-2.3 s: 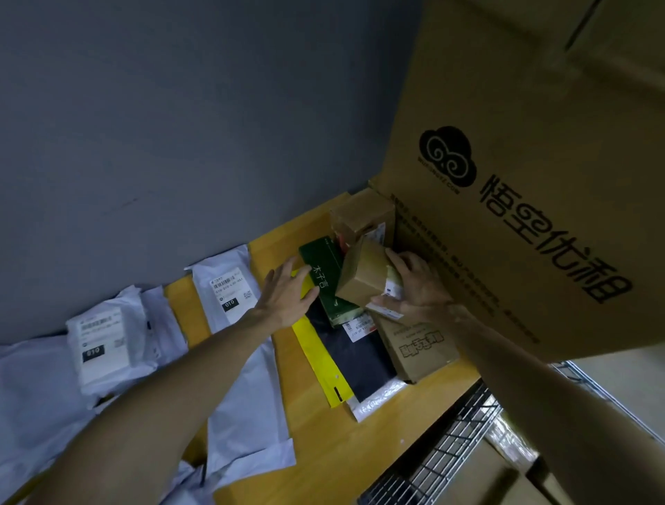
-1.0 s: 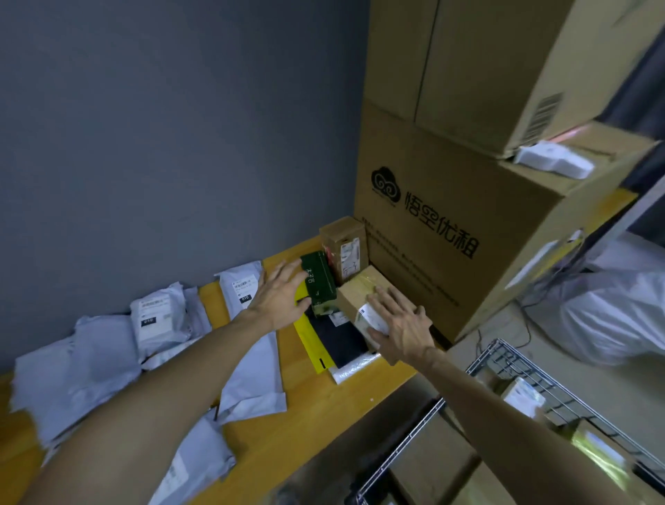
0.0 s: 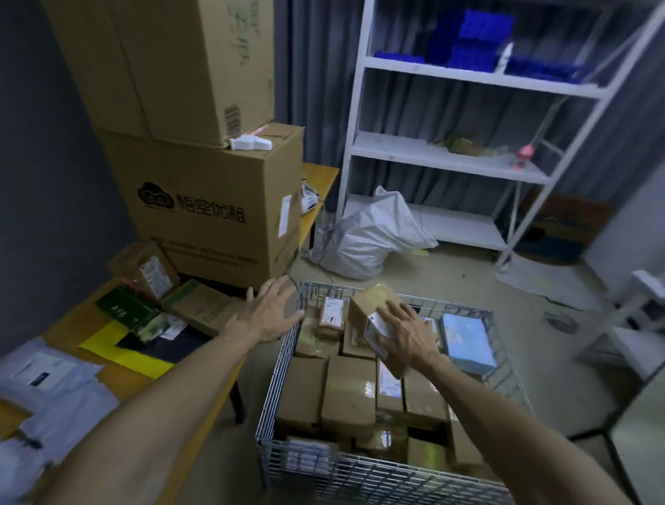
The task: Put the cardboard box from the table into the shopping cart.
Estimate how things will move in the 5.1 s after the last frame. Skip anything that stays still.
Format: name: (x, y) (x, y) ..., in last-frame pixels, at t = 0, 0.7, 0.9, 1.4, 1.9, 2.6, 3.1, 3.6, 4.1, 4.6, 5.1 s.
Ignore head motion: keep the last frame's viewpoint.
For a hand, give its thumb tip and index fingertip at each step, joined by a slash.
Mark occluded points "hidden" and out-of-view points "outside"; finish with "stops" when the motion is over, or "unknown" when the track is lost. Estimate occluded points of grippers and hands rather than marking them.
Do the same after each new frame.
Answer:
brown cardboard box with yellowish tape: (381, 326) (514, 344) (510, 346) (482, 335) (449, 356) (432, 431) (427, 450) (424, 454) (428, 445) (432, 450) (432, 450)
left hand: (303, 309)/(294, 286) (441, 317)/(426, 294) (437, 322)/(423, 302) (419, 318)/(410, 301) (401, 348)/(391, 337) (393, 395)/(377, 389) (386, 407)/(371, 402) (385, 408)/(369, 403) (382, 401)/(366, 394) (355, 392)/(334, 386) (267, 402)/(232, 386)
right hand: (375, 331)/(380, 305) (501, 347)/(506, 327) (496, 348)/(501, 330) (472, 339)/(482, 325) (446, 365)/(444, 352) (443, 453)/(424, 431) (442, 471)/(422, 452) (446, 472)/(416, 452) (440, 455)/(416, 437) (402, 395)/(386, 380) (317, 349)/(307, 317)

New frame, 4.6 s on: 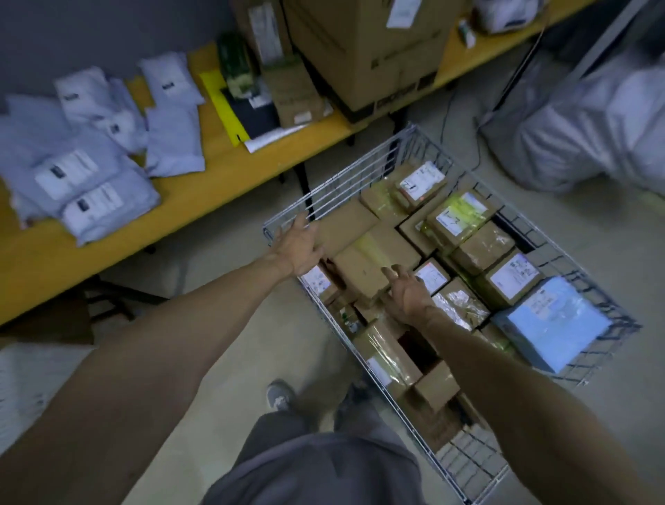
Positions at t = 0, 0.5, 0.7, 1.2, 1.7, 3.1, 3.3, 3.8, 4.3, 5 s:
flat cardboard box with green stripe: (292, 92) (292, 92) (292, 92) (292, 92) (292, 92) (288, 89) (286, 93) (284, 94) (256, 47) (251, 21)
left hand: (324, 243)/(316, 226) (186, 166)/(175, 134) (122, 135)/(112, 100) (56, 21)/outside outside (291, 126)/(285, 95) (289, 131)/(283, 97) (284, 125)/(276, 96) (255, 87)/(243, 47) (228, 83)/(226, 16)
right hand: (381, 290)/(384, 268) (269, 157)/(292, 121) (212, 96)/(234, 44) outside outside (298, 121)/(308, 87) (292, 126)/(304, 88) (286, 128)/(298, 92) (256, 92)/(269, 47) (232, 90)/(264, 27)

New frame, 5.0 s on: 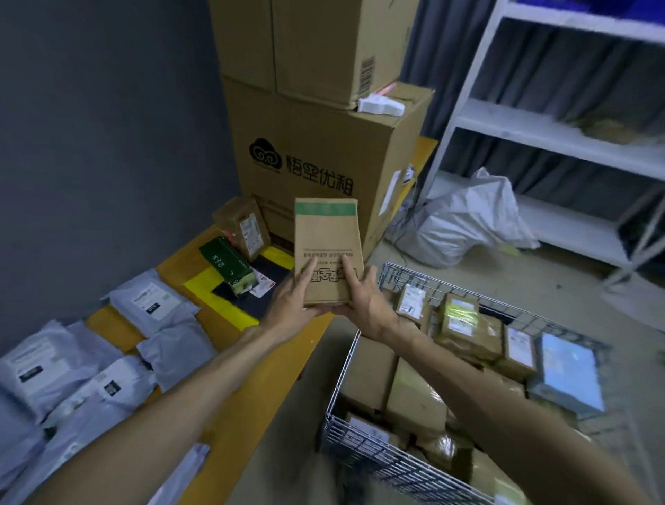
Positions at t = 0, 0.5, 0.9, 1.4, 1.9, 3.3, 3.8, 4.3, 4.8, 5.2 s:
flat cardboard box with green stripe: (328, 251) (442, 263) (535, 298) (517, 324) (436, 327) (380, 356) (374, 364) stops
left hand: (330, 305)/(313, 254) (430, 322)/(426, 264) (521, 361)/(533, 298) (498, 379)/(509, 323) (424, 368)/(424, 323) (383, 374)/(382, 356) (366, 394)/(369, 370) (386, 383)/(378, 378) (388, 339)/(368, 324) (341, 350)/(315, 329)
right hand: (333, 309)/(350, 255) (425, 329)/(461, 270) (520, 362)/(560, 307) (519, 386)/(543, 331) (433, 377)/(450, 334) (385, 399)/(390, 369) (386, 406)/(380, 385) (420, 402)/(420, 391) (428, 351)/(427, 346) (393, 330)/(384, 313)

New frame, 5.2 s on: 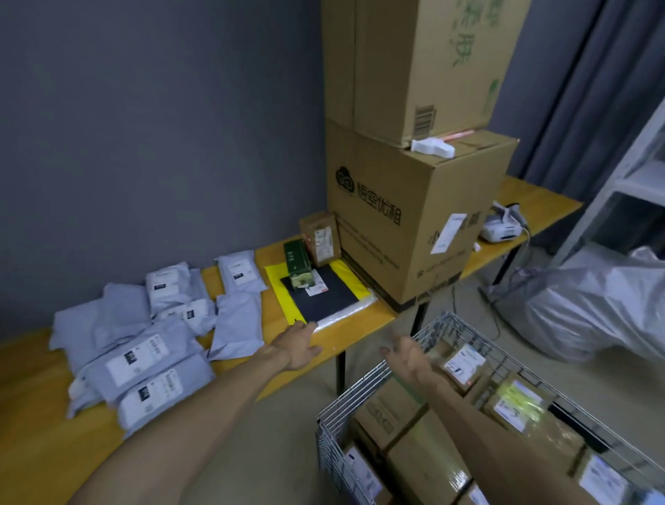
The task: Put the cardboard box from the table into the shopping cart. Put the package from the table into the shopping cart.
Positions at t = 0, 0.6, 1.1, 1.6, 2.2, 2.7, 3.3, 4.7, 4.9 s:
small dark green box: (298, 262) (298, 262) (298, 262) (298, 262) (298, 262) (294, 259) (271, 264) (266, 256) (267, 256)
brown box with white label marked 5-3: (320, 238) (320, 238) (320, 238) (320, 238) (320, 238) (320, 238) (320, 238) (306, 232) (304, 233)
left hand: (321, 345)/(313, 321) (237, 307)/(232, 288) (216, 275)/(216, 260) (223, 251)/(223, 238) (234, 259)/(228, 254) (237, 267)/(235, 255) (251, 262)/(249, 252) (278, 256)/(273, 242) (280, 255)/(274, 242)
right hand: (381, 353)/(385, 338) (306, 293)/(316, 275) (275, 267)/(291, 250) (280, 252)/(293, 242) (295, 250)/(305, 241) (292, 267)/(305, 254) (282, 263)/(293, 259) (296, 240)/(305, 226) (296, 243)/(303, 226)

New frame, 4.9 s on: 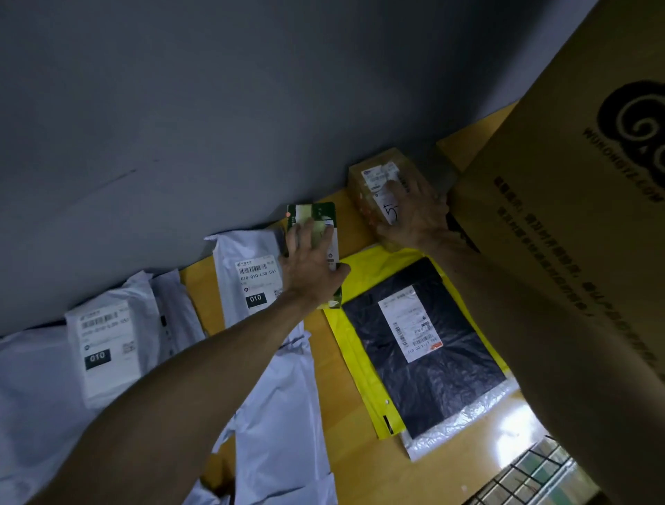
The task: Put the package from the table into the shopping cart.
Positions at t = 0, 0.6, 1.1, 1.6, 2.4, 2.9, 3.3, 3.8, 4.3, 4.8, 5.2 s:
small dark green box: (314, 253) (295, 280) (235, 393) outside hidden hidden outside outside outside outside outside
brown box with white label marked 5-3: (388, 195) (402, 249) (451, 382) outside hidden hidden hidden outside outside outside outside
left hand: (346, 266)/(328, 226) (335, 293)/(311, 241) (283, 439)/(262, 342) outside unknown
right hand: (376, 229)/(390, 182) (382, 277)/(413, 218) (425, 455)/(462, 359) outside unknown

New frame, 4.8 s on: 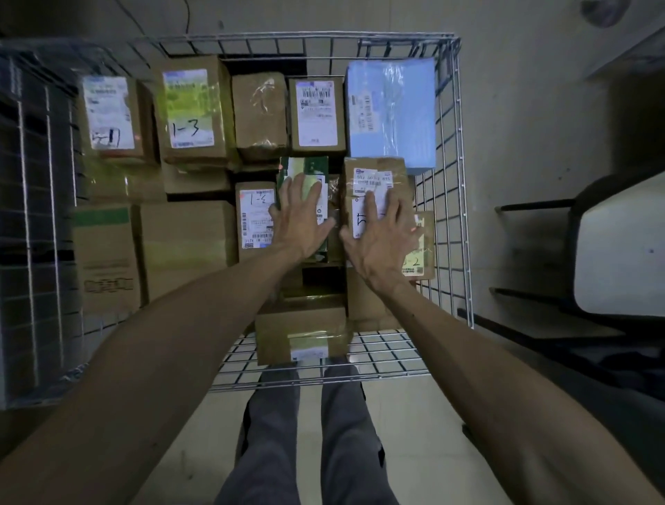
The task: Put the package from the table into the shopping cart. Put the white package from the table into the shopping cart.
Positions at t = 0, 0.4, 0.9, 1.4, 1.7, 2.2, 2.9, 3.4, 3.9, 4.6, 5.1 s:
brown box with white label marked 5-3: (375, 206) (366, 207) (357, 212) (358, 211) (352, 223) (352, 223) (352, 223) hidden hidden hidden hidden
left hand: (330, 218)/(316, 184) (314, 220)/(315, 195) (302, 222)/(303, 193) (309, 239)/(310, 201) (287, 220)/(280, 182) (143, 181)/(125, 123) unknown
right hand: (345, 223)/(374, 191) (336, 225)/(367, 196) (325, 238)/(353, 207) (328, 238)/(356, 203) (360, 244)/(385, 216) (269, 188)/(319, 121) unknown

